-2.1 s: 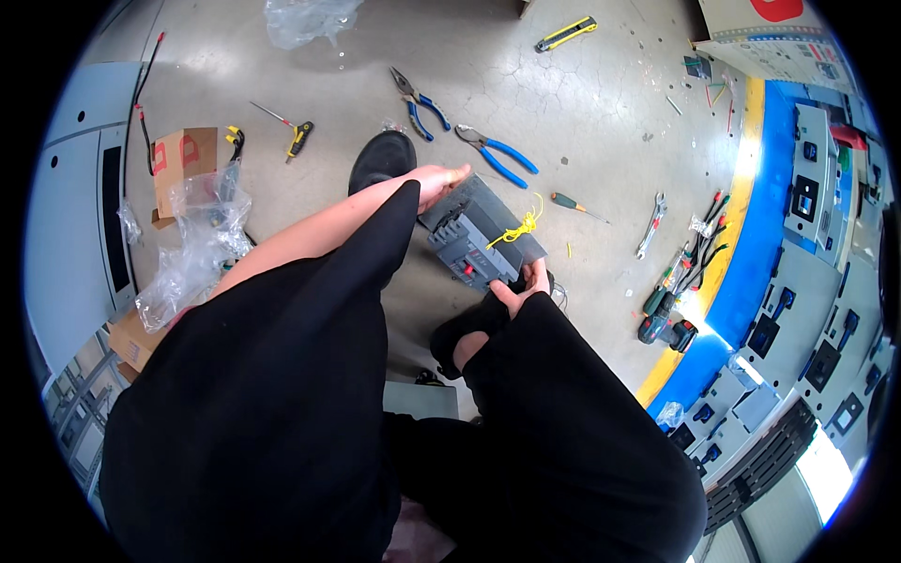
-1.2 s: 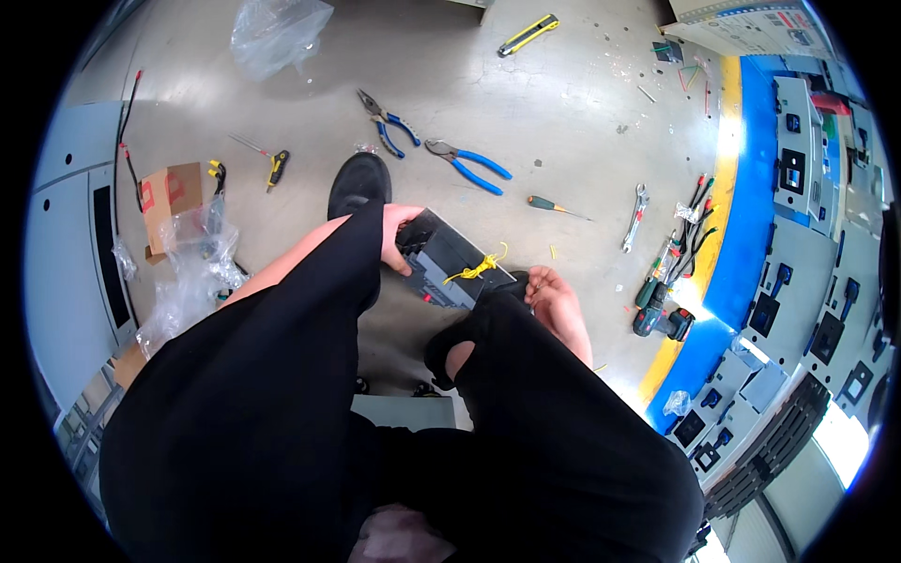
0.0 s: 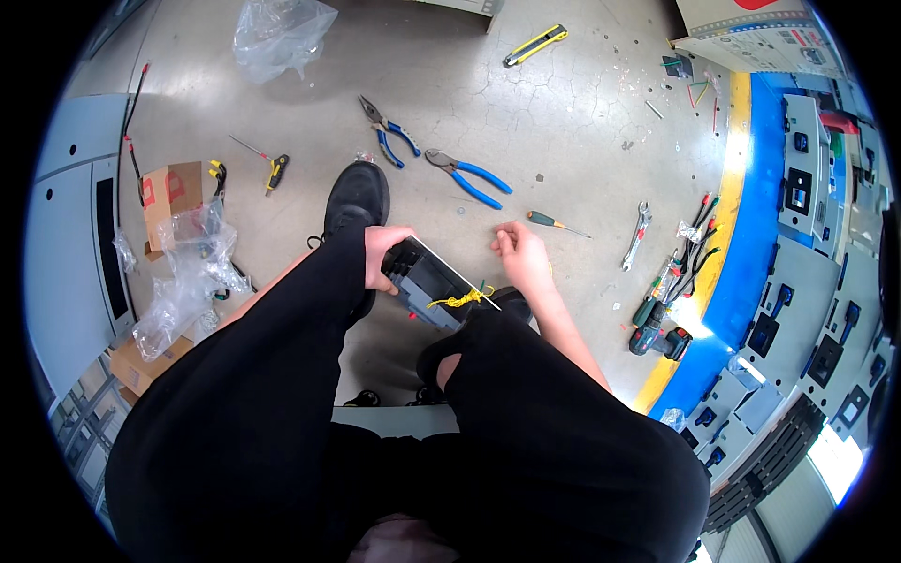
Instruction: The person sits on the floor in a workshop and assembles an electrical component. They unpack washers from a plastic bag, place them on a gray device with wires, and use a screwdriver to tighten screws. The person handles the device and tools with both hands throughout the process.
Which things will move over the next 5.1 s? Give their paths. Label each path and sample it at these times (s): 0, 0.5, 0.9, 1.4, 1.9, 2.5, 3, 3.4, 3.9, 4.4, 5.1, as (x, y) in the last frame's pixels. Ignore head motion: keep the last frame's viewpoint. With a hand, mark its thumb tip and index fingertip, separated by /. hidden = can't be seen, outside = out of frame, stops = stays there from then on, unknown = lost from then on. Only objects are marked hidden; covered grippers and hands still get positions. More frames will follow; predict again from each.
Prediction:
left hand: (390, 292)/(416, 249) (384, 283)/(408, 250) (378, 276)/(404, 250) (381, 274)/(399, 238) (385, 275)/(410, 246) (383, 275)/(407, 249) (383, 274)/(405, 246) (383, 272)/(395, 243) stops
right hand: (499, 235)/(496, 233) (480, 219)/(471, 225) (447, 237)/(446, 245) (413, 241)/(416, 248) (415, 244)/(414, 245) (453, 239)/(434, 233) (433, 229)/(424, 223) (424, 239)/(418, 235) (422, 248)/(417, 242) stops

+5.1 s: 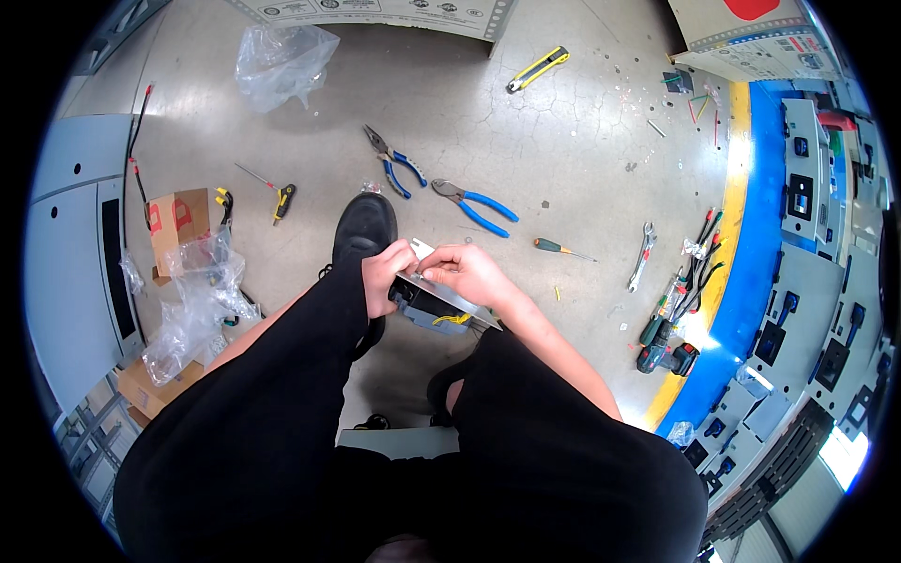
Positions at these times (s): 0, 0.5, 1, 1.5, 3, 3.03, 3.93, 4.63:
gray circuit breaker with metal mounting plate: (434, 303) (433, 303) (434, 301) (433, 301) (433, 301) (433, 301) (437, 293) (446, 278)
left hand: (396, 302)/(404, 275) (395, 302)/(404, 276) (395, 302)/(405, 274) (394, 302)/(404, 275) (395, 303)/(405, 274) (394, 303)/(405, 274) (394, 304)/(421, 276) (402, 290)/(432, 253)
right hand: (427, 276)/(422, 269) (421, 271)/(427, 275) (433, 253)/(426, 276) (435, 247)/(437, 280) (425, 274)/(426, 271) (424, 276)/(425, 272) (471, 248)/(473, 241) (524, 294)/(509, 292)

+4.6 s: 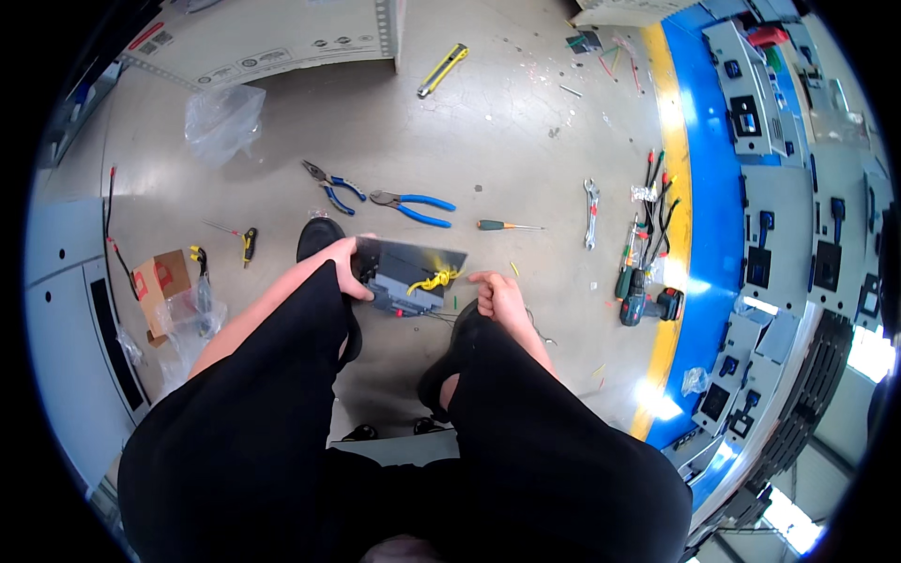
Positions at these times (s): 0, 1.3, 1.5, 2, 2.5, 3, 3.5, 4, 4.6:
gray circuit breaker with metal mounting plate: (405, 277) (401, 258) (410, 262) (412, 260) (419, 272) (414, 275) (410, 275) (413, 281) (414, 283)
left hand: (368, 297)/(388, 258) (366, 259)/(378, 214) (370, 270)/(385, 223) (369, 268)/(395, 217) (382, 288)/(399, 230) (379, 283)/(393, 240) (371, 282)/(389, 248) (370, 298)/(395, 259) (371, 302)/(392, 263)
right hand: (486, 279)/(472, 280) (439, 343)/(444, 327) (438, 320)/(454, 294) (431, 317)/(420, 293) (450, 310)/(435, 295) (441, 306)/(436, 303) (437, 317)/(471, 294) (445, 318)/(476, 308) (447, 316)/(481, 326)

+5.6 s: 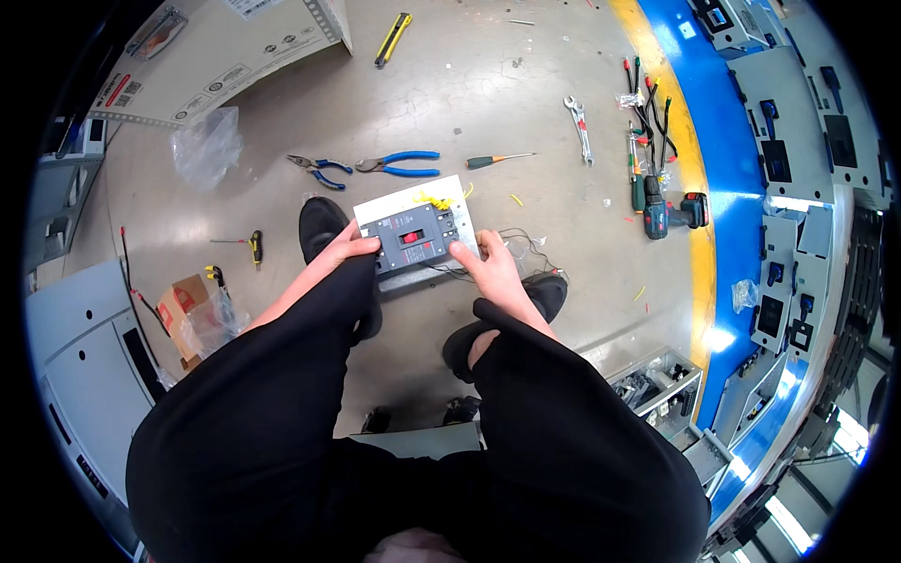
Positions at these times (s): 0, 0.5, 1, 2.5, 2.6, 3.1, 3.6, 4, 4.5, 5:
gray circuit breaker with metal mounting plate: (412, 234) (412, 237) (418, 243) (422, 257) (426, 256) (414, 255) (425, 253) (436, 252) (456, 245) (461, 241)
left hand: (378, 241)/(390, 213) (375, 241)/(388, 215) (382, 247)/(394, 213) (362, 257)/(403, 218) (368, 257)/(410, 222) (382, 233)/(412, 217) (397, 247)/(417, 219) (434, 276)/(464, 217) (455, 266)/(487, 225) (457, 262)/(481, 225)
right hand: (449, 249)/(466, 251) (456, 252)/(464, 252) (456, 256)/(459, 248) (462, 249)/(445, 240) (464, 253)/(449, 243) (440, 259)/(442, 261) (446, 257)/(450, 260) (455, 253)/(455, 253) (468, 252)/(469, 249) (469, 246)/(466, 247)

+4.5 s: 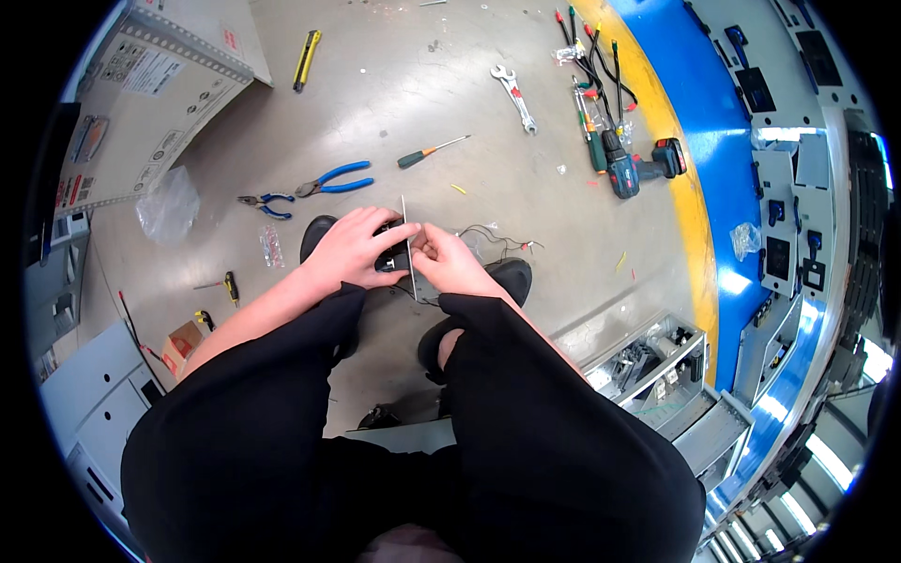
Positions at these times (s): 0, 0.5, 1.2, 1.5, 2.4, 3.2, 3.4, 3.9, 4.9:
gray circuit breaker with metal mounting plate: (396, 251) (394, 248) (399, 247) (399, 247) (403, 245) (402, 245) (401, 246) (396, 248) (376, 251)
left hand: (397, 273)/(417, 227) (396, 269)/(411, 228) (400, 270)/(414, 229) (400, 271)/(415, 229) (403, 267)/(420, 229) (402, 267)/(418, 229) (402, 267)/(418, 229) (395, 267)/(414, 228) (361, 287)/(380, 232)
right hand: (412, 254)/(415, 251) (412, 248)/(412, 249) (454, 245)/(440, 233) (441, 242)/(427, 241) (416, 251)/(414, 244) (423, 249)/(415, 245) (421, 249)/(412, 247) (413, 254)/(412, 250) (388, 263)/(389, 256)

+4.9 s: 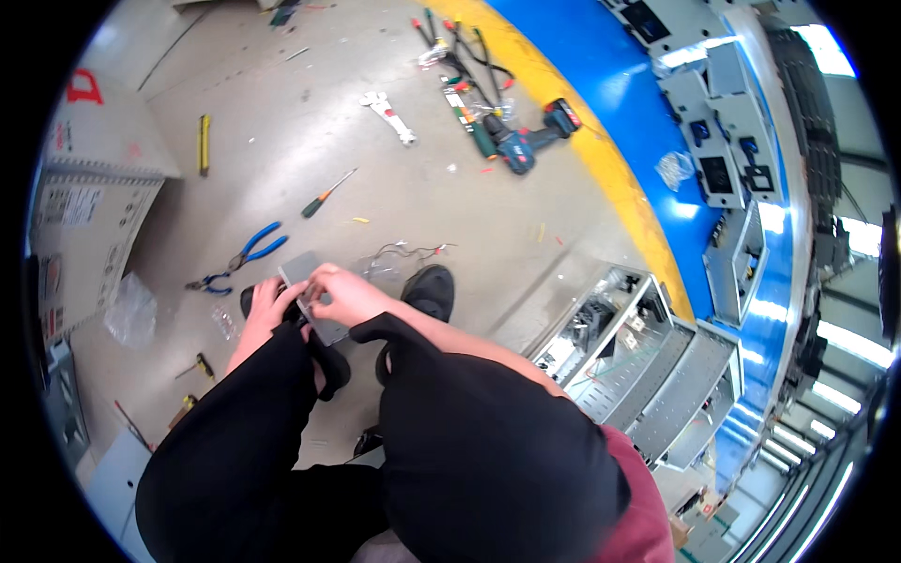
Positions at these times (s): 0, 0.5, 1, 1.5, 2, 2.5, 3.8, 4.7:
gray circuit breaker with metal mounting plate: (304, 300) (307, 307) (323, 316) (322, 348) (330, 354) (326, 333) (319, 336) (316, 336)
small clear bag of screws and washers: (224, 321) (224, 321) (224, 321) (224, 321) (224, 321) (224, 321) (238, 311) (245, 303)
left hand: (304, 335)/(302, 282) (279, 307)/(305, 285) (303, 315)/(311, 304) (300, 363)/(298, 344) (307, 362)/(308, 353) (320, 364)/(302, 336) (323, 356)/(307, 328) (319, 357)/(304, 327)
right hand: (317, 308)/(317, 301) (327, 302)/(326, 296) (339, 304)/(334, 297) (326, 331)/(324, 330) (327, 343)/(326, 341) (322, 311)/(323, 314) (245, 303)/(238, 294) (247, 294)/(245, 285)

